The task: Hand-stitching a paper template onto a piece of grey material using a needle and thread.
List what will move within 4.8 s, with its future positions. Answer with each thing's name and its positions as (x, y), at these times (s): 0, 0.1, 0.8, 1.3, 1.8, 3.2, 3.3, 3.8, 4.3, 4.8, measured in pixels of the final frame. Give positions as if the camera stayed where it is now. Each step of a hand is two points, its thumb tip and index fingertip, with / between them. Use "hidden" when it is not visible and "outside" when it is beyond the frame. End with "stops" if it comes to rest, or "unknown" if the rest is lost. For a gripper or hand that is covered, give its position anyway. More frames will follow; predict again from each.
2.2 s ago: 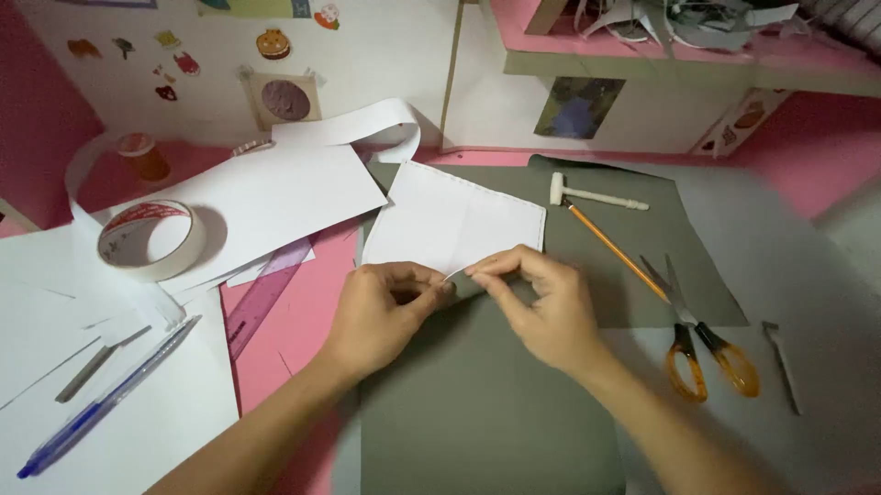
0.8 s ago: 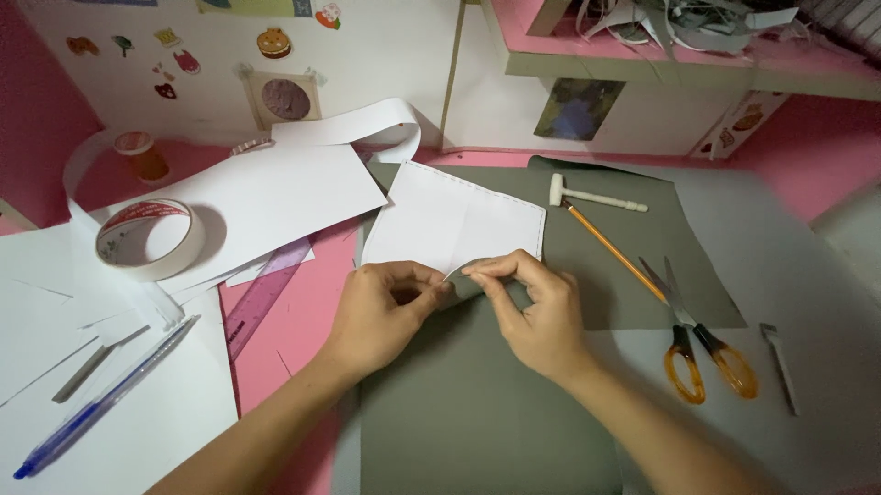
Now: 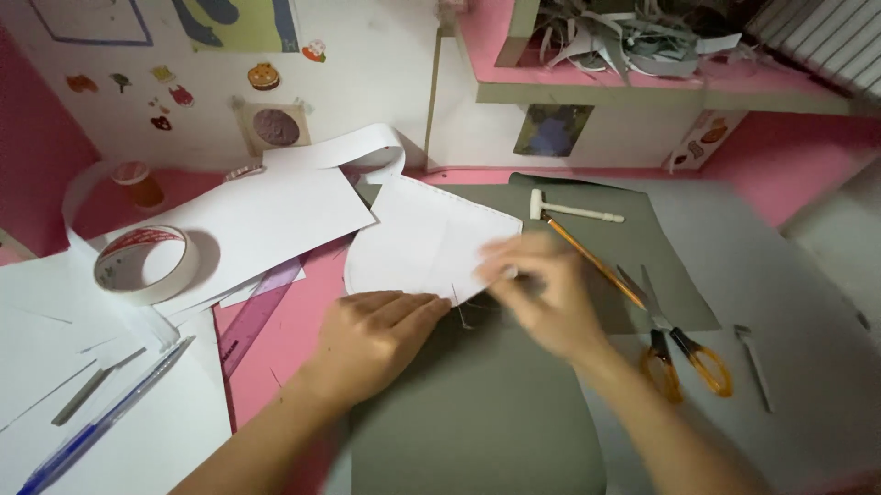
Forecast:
white paper template with grey backing: (432, 249) (434, 246) (445, 258) (451, 271) (451, 272) (426, 259) stops
sewing needle with thread: (456, 296) (456, 300) hidden hidden hidden (482, 306) (480, 310) (471, 316) stops
left hand: (427, 309)/(440, 306) (436, 313)/(446, 311) (433, 338)/(437, 343) (416, 342)/(470, 323) (444, 352)/(445, 361) (458, 390)/(498, 368) (457, 399)/(496, 368) (446, 344)/(452, 326) stops
right hand: (482, 276)/(484, 280) (460, 298)/(463, 312) (690, 228)/(706, 228) (637, 221)/(650, 196) (482, 361)/(463, 293) (483, 291)/(465, 296) (477, 297)/(459, 300) (472, 315)/(462, 305) (476, 319)/(465, 314) (475, 319)/(467, 315)

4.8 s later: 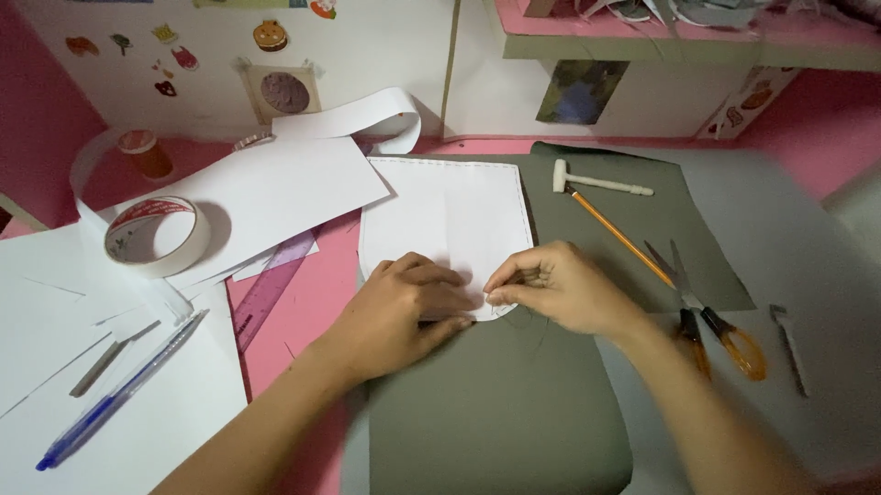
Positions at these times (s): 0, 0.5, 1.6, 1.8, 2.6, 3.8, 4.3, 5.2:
white paper template with grey backing: (445, 237) (444, 235) (459, 231) (461, 229) (453, 214) (442, 232) stops
sewing needle with thread: (486, 300) (485, 293) (501, 287) hidden hidden (519, 266) (485, 291) (484, 298)
left hand: (464, 323)/(469, 311) (455, 320)/(462, 311) (467, 295)/(468, 293) (455, 291)/(456, 289) (434, 256)/(438, 271) (469, 319)/(471, 295) (463, 319)/(469, 308) (465, 317)/(471, 309)
right hand: (495, 298)/(486, 293) (493, 294)/(487, 289) (505, 288)/(501, 287) (554, 244)/(550, 235) (496, 265)/(495, 277) (526, 256)/(505, 245) (495, 291)/(481, 285) (495, 291)/(480, 286)

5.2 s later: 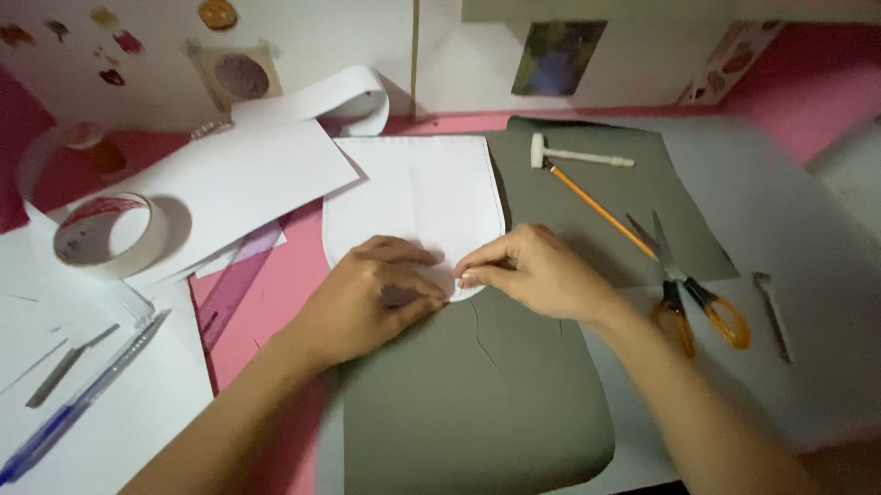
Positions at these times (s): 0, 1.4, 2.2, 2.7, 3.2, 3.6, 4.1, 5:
white paper template with grey backing: (414, 214) (417, 216) (418, 209) (425, 215) (423, 212) (424, 212) (419, 209) (430, 234)
sewing needle with thread: (458, 283) (453, 275) (450, 237) (443, 243) (437, 242) (428, 251) (444, 252) (465, 283)
left hand: (438, 304)/(444, 295) (433, 284)/(435, 287) (407, 251)/(419, 253) (410, 251)/(424, 251) (409, 253)/(421, 250) (412, 256)/(421, 252) (420, 261)/(426, 257) (444, 322)/(441, 320)
right hand: (469, 275)/(454, 271) (460, 272)/(453, 275) (467, 223)/(456, 221) (461, 235)/(446, 240) (455, 237)/(442, 241) (448, 245)/(432, 245) (485, 228)/(457, 230) (533, 208)/(528, 196)

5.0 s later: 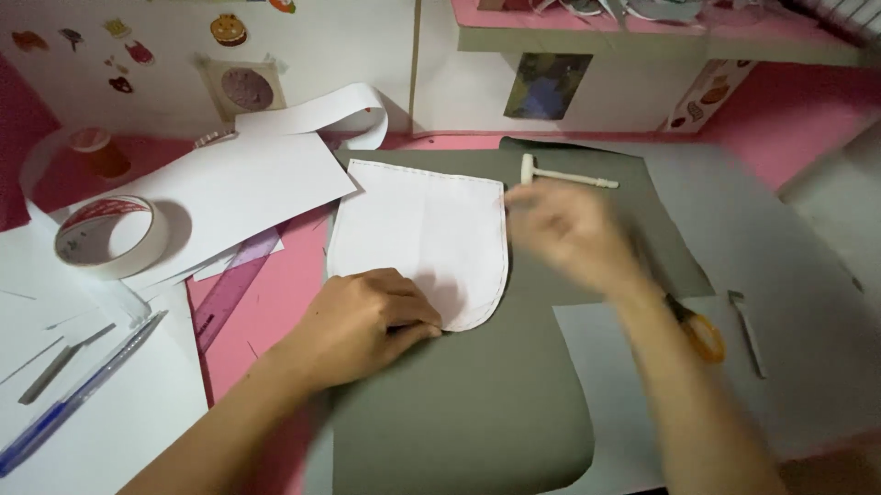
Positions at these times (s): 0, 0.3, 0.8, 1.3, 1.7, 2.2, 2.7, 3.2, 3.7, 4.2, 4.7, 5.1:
white paper template with grey backing: (421, 245) (420, 244) (413, 241) (409, 237) (411, 239) (409, 237) (412, 237) (414, 235) (415, 234) (411, 216) (417, 221) (415, 210)
sewing needle with thread: (454, 292) (459, 301) (447, 295) (434, 288) (445, 305) (440, 307) (438, 305) (441, 295) (428, 281) (414, 266) (427, 270) (474, 230)
left hand: (433, 328)/(430, 327) (429, 332)/(429, 330) (434, 326)/(442, 314) (432, 325)/(437, 300) (430, 326)/(435, 298) (429, 328)/(434, 297) (424, 326)/(426, 320) (419, 312)/(423, 308) (422, 308)/(419, 312) (401, 266)/(401, 262) (414, 269)/(414, 268) (374, 242)/(377, 249)
right hand: (519, 223)/(515, 211) (466, 306)/(460, 311) (509, 227)/(505, 195) (444, 282)/(425, 272) (451, 299)/(438, 297) (448, 304)/(437, 305) (445, 305)/(433, 300) (450, 294)/(437, 286) (448, 284)/(440, 285) (500, 226)/(485, 205) (436, 272)/(433, 279) (660, 150)/(661, 155)

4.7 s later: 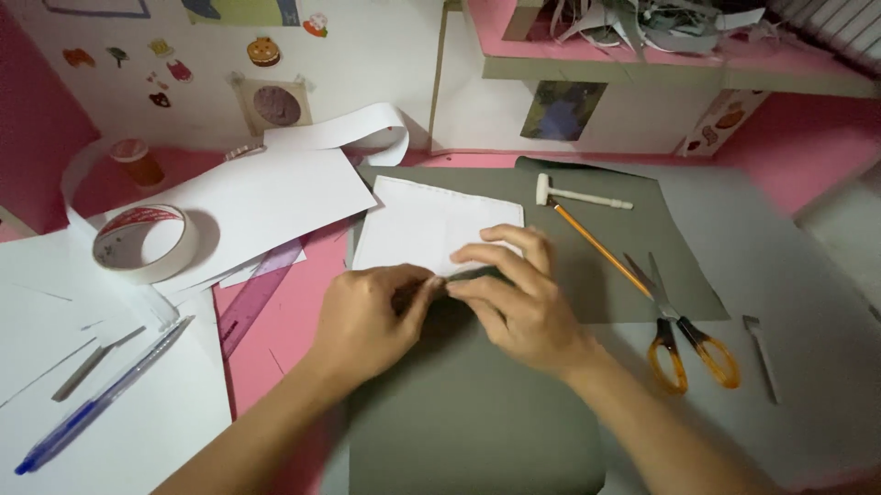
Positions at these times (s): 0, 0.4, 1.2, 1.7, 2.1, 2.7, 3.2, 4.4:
white paper template with grey backing: (438, 238) (436, 226) (422, 243) (420, 242) stops
sewing needle with thread: (446, 286) (493, 248) (569, 186) (477, 275) (459, 301) (458, 303) (454, 300) (444, 283)
left hand: (433, 284)/(433, 283) (395, 256)/(397, 263) (450, 326)/(444, 307) (443, 325)/(443, 313) (439, 321)/(437, 313) (429, 324)/(433, 317) (439, 314)/(434, 306) (429, 286)/(432, 295)
right hand: (455, 287)/(452, 294) (677, 177)/(678, 181) (580, 206)/(581, 190) (486, 274)/(470, 264) (468, 297)/(457, 287) (469, 299)/(457, 292) (465, 297)/(456, 288) (465, 275)/(454, 275)

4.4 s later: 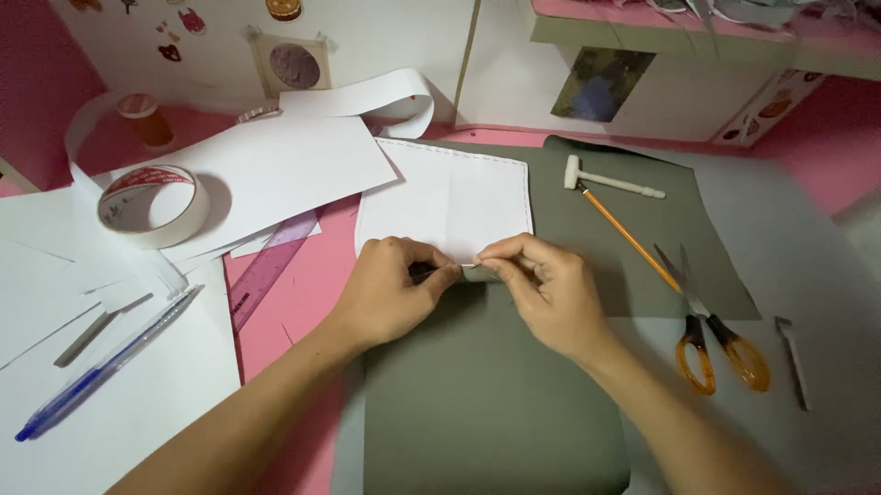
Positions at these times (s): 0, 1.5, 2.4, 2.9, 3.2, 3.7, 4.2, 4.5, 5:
white paper template with grey backing: (446, 213) (447, 222) (448, 228) (448, 233) (449, 237) stops
sewing needle with thread: (469, 265) (478, 289) (473, 301) (584, 189) (567, 203) (539, 227) (510, 251) (494, 261) (465, 313)
left hand: (453, 267)/(455, 277) (463, 305)/(469, 307) (457, 324)/(464, 322) (454, 325)/(454, 323) (457, 325)/(457, 331) (466, 333)/(465, 330) (453, 343)/(486, 335) (439, 362)/(477, 350) (441, 349)/(465, 349)
right hand: (491, 258)/(480, 258) (486, 285)/(478, 292) (475, 300)/(477, 304) (590, 193)/(586, 199) (773, 212)/(795, 202) (523, 263)/(508, 241) (519, 253)/(503, 241) (500, 260)/(490, 254) (470, 310)/(454, 300)

